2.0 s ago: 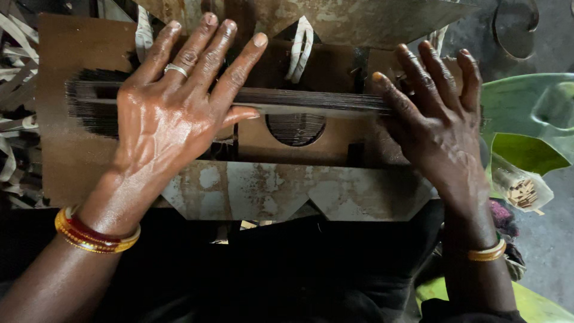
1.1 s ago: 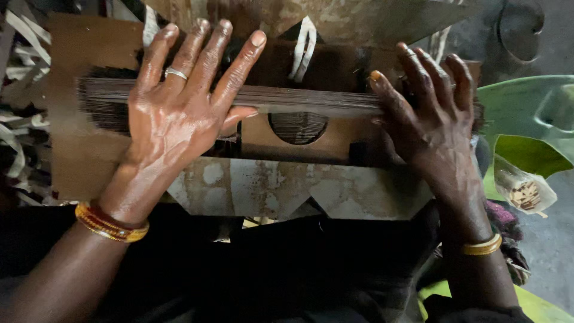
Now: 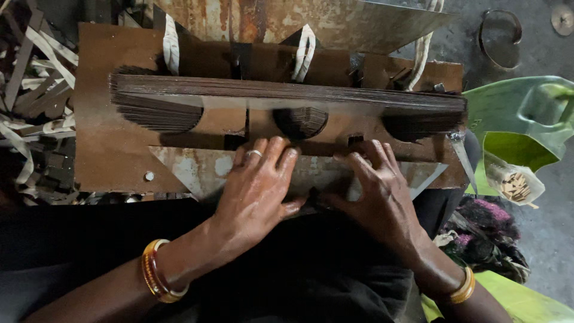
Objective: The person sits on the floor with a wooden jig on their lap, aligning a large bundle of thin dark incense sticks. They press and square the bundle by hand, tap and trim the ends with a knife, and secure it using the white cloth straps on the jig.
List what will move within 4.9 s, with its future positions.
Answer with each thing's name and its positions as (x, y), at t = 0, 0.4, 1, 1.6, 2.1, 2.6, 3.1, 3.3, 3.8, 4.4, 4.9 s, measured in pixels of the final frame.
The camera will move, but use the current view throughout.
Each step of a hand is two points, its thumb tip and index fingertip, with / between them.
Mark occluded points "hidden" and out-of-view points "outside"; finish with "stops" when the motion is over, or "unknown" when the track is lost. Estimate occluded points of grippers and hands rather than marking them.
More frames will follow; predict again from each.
rust-speckled notched metal sheet: (309, 173) (311, 172) (314, 170) (282, 158) (280, 111) (280, 96) (276, 105) (278, 101) (285, 105) stops
left hand: (300, 205)/(293, 150) (302, 204)/(298, 146) (306, 200)/(300, 146) (149, 151)/(148, 141) (83, 96)/(71, 96) (85, 91)/(75, 91) (76, 84)/(67, 84) (73, 93)/(66, 92) (80, 122)/(83, 104) (198, 113)/(201, 16) (228, 108)/(241, 39)
right hand: (328, 198)/(340, 156) (330, 195)/(343, 156) (333, 201)/(345, 151) (373, 187)/(371, 170) (358, 149)/(360, 129) (355, 125)/(360, 108) (357, 137)/(355, 116) (355, 125)/(359, 107) (349, 120)/(357, 107) (341, 118)/(353, 62) (351, 116)/(342, 70)

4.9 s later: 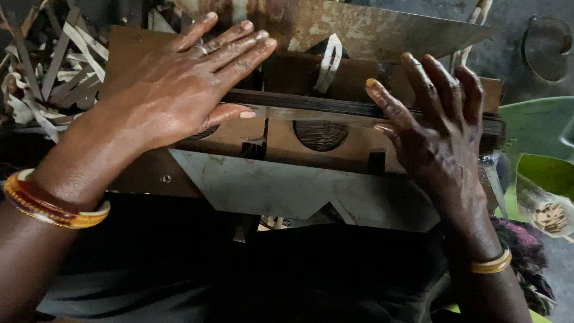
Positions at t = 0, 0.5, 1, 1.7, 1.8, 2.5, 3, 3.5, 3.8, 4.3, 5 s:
grey notched metal sheet: (326, 185) (326, 185) (326, 185) (331, 182) (330, 184) (327, 196) (318, 146) (318, 123) (320, 126) (311, 120) (313, 118)
left hand: (248, 114)/(266, 45) (268, 119)/(280, 37) (267, 122)/(277, 40) (314, 212)/(308, 155) (314, 213)/(306, 158) (281, 197)/(302, 167) (280, 134)/(333, 134) (301, 109)/(373, 107) (310, 114)/(377, 108) (305, 107)/(310, 106) (306, 101)/(306, 99)
right hand: (374, 129)/(368, 82) (384, 131)/(376, 85) (376, 128)/(378, 90) (351, 210)/(363, 160) (352, 212)/(362, 160) (356, 207)/(372, 180) (533, 153)/(511, 140) (542, 147)/(523, 132) (538, 146)/(525, 133) (518, 151)/(506, 126) (505, 147)/(495, 115)

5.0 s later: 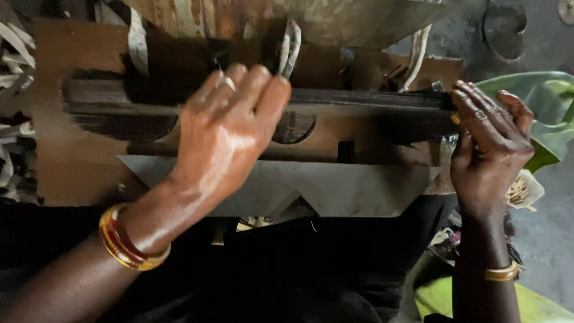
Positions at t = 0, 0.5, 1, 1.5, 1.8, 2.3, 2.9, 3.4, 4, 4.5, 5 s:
left hand: (270, 90)/(268, 89) (272, 98)/(272, 95) (275, 102)/(269, 90) (274, 119)/(278, 41) (264, 122)/(271, 43) (248, 126)/(257, 40) (249, 123)/(253, 47) (284, 204)/(275, 145) (285, 211)/(275, 152) (293, 215)/(285, 150) (295, 213)/(280, 150)
right hand: (469, 125)/(458, 94) (468, 120)/(458, 90) (460, 116)/(453, 88) (386, 124)/(394, 70) (375, 120)/(363, 83) (363, 121)/(346, 85) (361, 119)/(350, 83) (316, 207)/(328, 150) (313, 203)/(323, 152) (320, 201)/(326, 153) (318, 199)/(324, 151)

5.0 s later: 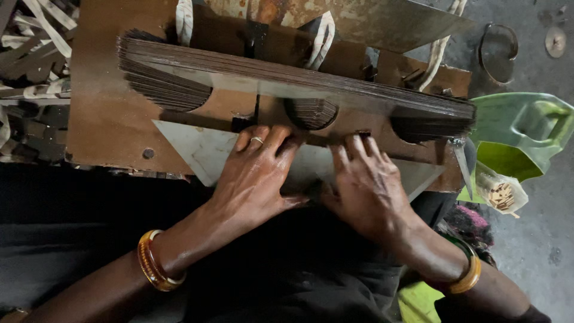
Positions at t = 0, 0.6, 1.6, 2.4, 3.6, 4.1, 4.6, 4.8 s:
grey notched metal sheet: (315, 164) (319, 162) (292, 107) (297, 92) (307, 94) stops
left hand: (303, 201)/(295, 139) (310, 193)/(305, 136) (78, 66)/(87, 63) (86, 71)/(88, 73) (234, 92)/(254, 11) (253, 97)/(271, 17) (259, 101)/(283, 9) (261, 102)/(285, 8)
right hand: (325, 190)/(336, 145) (331, 190)/(344, 145) (369, 155)/(367, 132) (360, 125)/(366, 102) (346, 111)/(368, 56) (352, 110)/(361, 63) (359, 115)/(365, 69) (360, 114)/(367, 72)

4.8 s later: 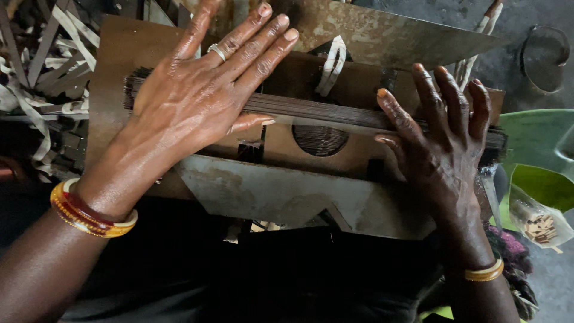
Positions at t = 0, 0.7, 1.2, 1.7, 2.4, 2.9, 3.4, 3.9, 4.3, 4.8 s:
stained notched metal sheet: (329, 188) (329, 188) (329, 189) (337, 202) (350, 135) (341, 137) (339, 135) (321, 131) (314, 131) (318, 123)
left hand: (271, 125)/(294, 34) (319, 191)/(335, 130) (308, 219)/(301, 163) (271, 194)/(315, 180) (284, 113)/(353, 118) (297, 125)/(372, 125) (299, 121)/(377, 116) (320, 115)/(322, 116) (317, 117)/(316, 124) (303, 116)/(305, 84)
right hand: (376, 135)/(384, 92) (371, 169)/(399, 123) (338, 213)/(357, 169) (348, 214)/(366, 190) (532, 157)/(516, 149) (537, 166)/(520, 157) (541, 151)/(513, 144) (522, 165)/(513, 141) (511, 168)/(502, 133) (499, 156)/(488, 123)

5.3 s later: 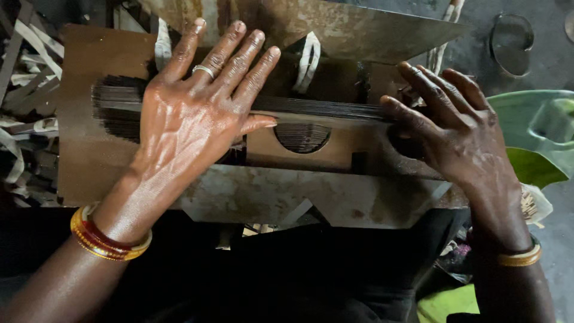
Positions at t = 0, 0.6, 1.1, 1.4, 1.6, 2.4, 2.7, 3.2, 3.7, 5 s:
rust-mottled notched metal sheet: (303, 186) (303, 186) (303, 186) (303, 186) (309, 187) (308, 188) (308, 187) (312, 183) (312, 197) (299, 117)
left hand: (269, 127)/(272, 47) (256, 129)/(265, 51) (252, 130)/(257, 55) (278, 145)/(283, 71) (294, 219)/(286, 157) (294, 214)/(290, 158) (292, 222)/(286, 162) (294, 216)/(288, 157) (278, 196)/(305, 184) (100, 113)/(91, 107)
right hand: (397, 128)/(379, 98) (390, 126)/(358, 105) (378, 125)/(361, 98) (368, 147)/(376, 99) (327, 220)/(342, 164) (327, 213)/(343, 163) (327, 216)/(340, 165) (328, 219)/(351, 167) (382, 203)/(379, 180) (346, 132)/(359, 119)

